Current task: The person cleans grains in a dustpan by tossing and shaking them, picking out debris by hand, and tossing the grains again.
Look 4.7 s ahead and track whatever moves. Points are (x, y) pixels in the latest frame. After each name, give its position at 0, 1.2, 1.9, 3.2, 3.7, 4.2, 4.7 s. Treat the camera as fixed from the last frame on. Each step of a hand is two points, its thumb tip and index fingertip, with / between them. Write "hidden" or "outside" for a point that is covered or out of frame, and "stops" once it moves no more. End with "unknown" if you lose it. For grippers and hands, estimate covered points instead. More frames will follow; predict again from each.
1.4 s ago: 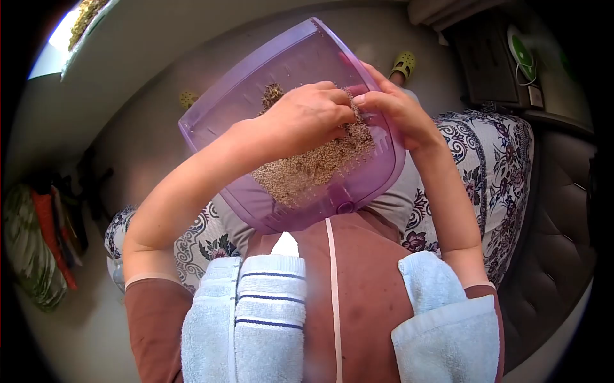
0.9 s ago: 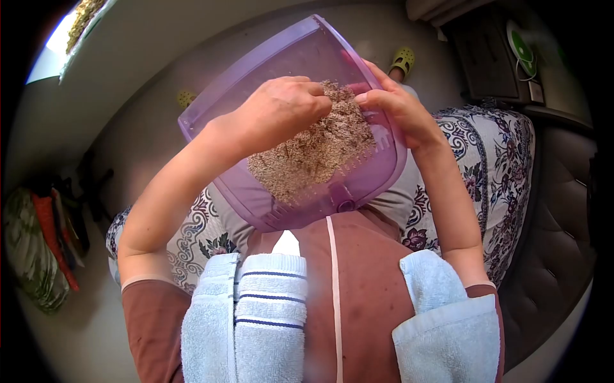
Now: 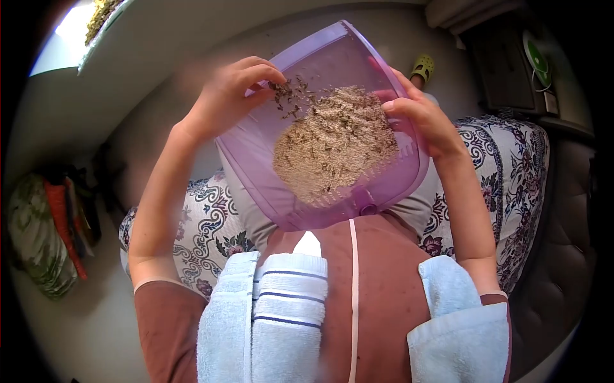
left hand: (269, 95)/(283, 80) (308, 78)/(312, 74) (256, 75)/(263, 69) (298, 86)/(305, 77) (296, 92)/(298, 90) (281, 69)/(291, 62) (305, 105)/(310, 101)
right hand: (385, 105)/(373, 68) (390, 109)/(379, 72) (395, 111)/(386, 76) stops

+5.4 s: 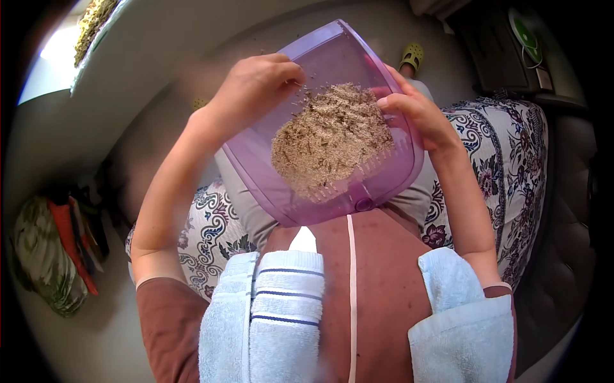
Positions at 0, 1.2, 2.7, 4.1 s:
purple translucent plastic dustpan: (321, 126) (320, 129) (324, 119) (322, 104)
pile of beige grains: (331, 141) (336, 143) (334, 136) (333, 115)
left hand: (294, 88)/(298, 80) (300, 150)/(305, 150) (204, 78)/(203, 68) (243, 105)/(275, 97)
right hand: (379, 101)/(367, 68) (380, 103)/(366, 69) (391, 103)/(382, 65) (383, 85)/(375, 58)

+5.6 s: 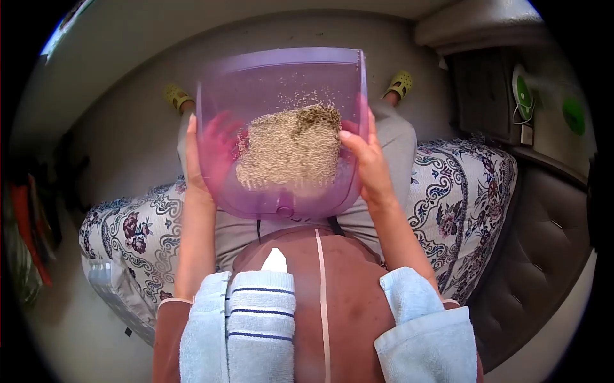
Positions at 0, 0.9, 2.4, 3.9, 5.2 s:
purple translucent plastic dustpan: (282, 134) (289, 169) (299, 174) (306, 179) (313, 176)
pile of beige grains: (290, 148) (304, 182) (309, 192) (315, 191) (321, 188)
left hand: (191, 117)/(230, 112) (312, 138)/(332, 128) (341, 131)/(349, 120) (295, 110)/(305, 99) (319, 126)/(334, 118)
right hand: (348, 131)/(357, 97) (366, 152)/(357, 104) (373, 161)/(362, 108) (374, 169)/(363, 108) (380, 168)/(372, 113)

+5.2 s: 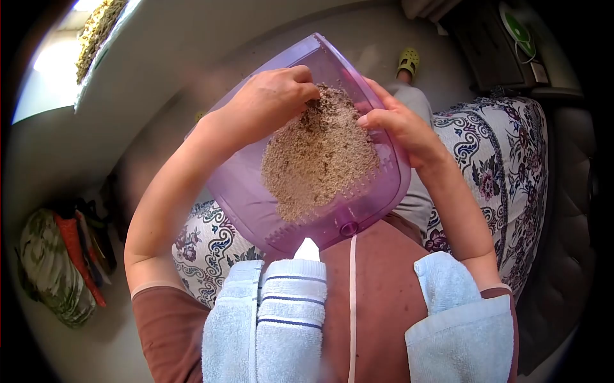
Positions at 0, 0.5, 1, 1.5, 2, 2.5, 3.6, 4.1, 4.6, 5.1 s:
purple translucent plastic dustpan: (307, 147) (307, 147) (302, 149) (302, 147) (302, 147) (310, 145) (313, 141) (319, 112) (299, 110) (291, 120)
pile of beige grains: (318, 156) (318, 154) (315, 155) (317, 155) (318, 153) (323, 152) (325, 146) (332, 121) (321, 124) (313, 128)
left hand: (303, 106)/(313, 96) (276, 96)/(279, 89) (272, 97)/(278, 90) (239, 75)/(242, 71) (226, 64)/(231, 58) (251, 62)/(256, 56) (272, 66)/(276, 60) (241, 127)/(266, 112) (226, 116)/(254, 110) (218, 124)/(246, 119)
right hand: (360, 122)/(345, 81) (361, 123)/(347, 80) (357, 123)/(342, 78) (362, 122)/(346, 79) (361, 121)/(347, 81) (369, 119)/(353, 76) (373, 116)/(360, 74) (383, 101)/(373, 70) (355, 94)/(358, 61) (344, 104)/(350, 71)

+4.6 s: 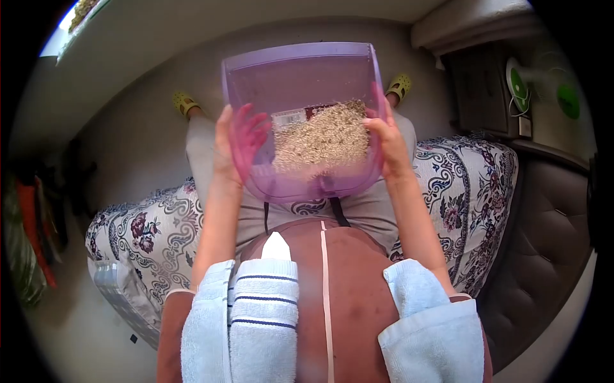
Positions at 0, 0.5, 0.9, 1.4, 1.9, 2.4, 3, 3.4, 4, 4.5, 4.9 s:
purple translucent plastic dustpan: (304, 121) (291, 128) (306, 123) (294, 122) (285, 125) (298, 130) (322, 142) (312, 156) (321, 160) stops
pile of beige grains: (323, 141) (312, 142) (319, 133) (307, 139) (295, 137) (299, 143) (323, 152) (317, 175) stops
left hand: (226, 108)/(253, 107) (213, 113)/(241, 114) (230, 111)/(255, 110) (218, 114)/(246, 109) (208, 111)/(238, 111) (223, 115)/(251, 118) (241, 121)/(244, 102) (351, 133)/(360, 126) (328, 132)/(340, 123) (304, 130)/(316, 123) (302, 139)/(313, 132)
right hand: (366, 121)/(374, 87) (350, 126)/(361, 93) (365, 122)/(372, 89) (347, 131)/(360, 93) (337, 127)/(352, 90) (354, 123)/(359, 94) (380, 115)/(366, 79) (375, 120)/(348, 84) (379, 128)/(354, 81) stops

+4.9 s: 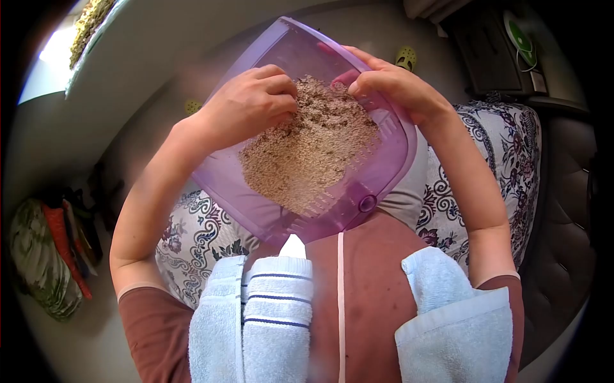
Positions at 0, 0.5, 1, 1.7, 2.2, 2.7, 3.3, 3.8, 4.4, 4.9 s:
pile of beige grains: (309, 148) (311, 150) (310, 147) (312, 144) (318, 143) stops
left hand: (286, 116)/(293, 107) (287, 102)/(302, 90) (260, 90)/(280, 77) (246, 86)/(262, 64) (235, 70)/(242, 60) (279, 83)/(292, 73) (283, 92)/(292, 83) (259, 92)/(267, 80) (242, 100)/(248, 93) (259, 77)/(259, 70)
right hand: (351, 90)/(324, 53) (357, 93)/(327, 54) (359, 94)/(331, 58) (364, 94)/(339, 57) (370, 94)/(346, 57) (371, 95)/(344, 58) (371, 96)/(343, 58) (369, 94)/(342, 55) (372, 98)/(349, 63) (376, 96)/(351, 59)

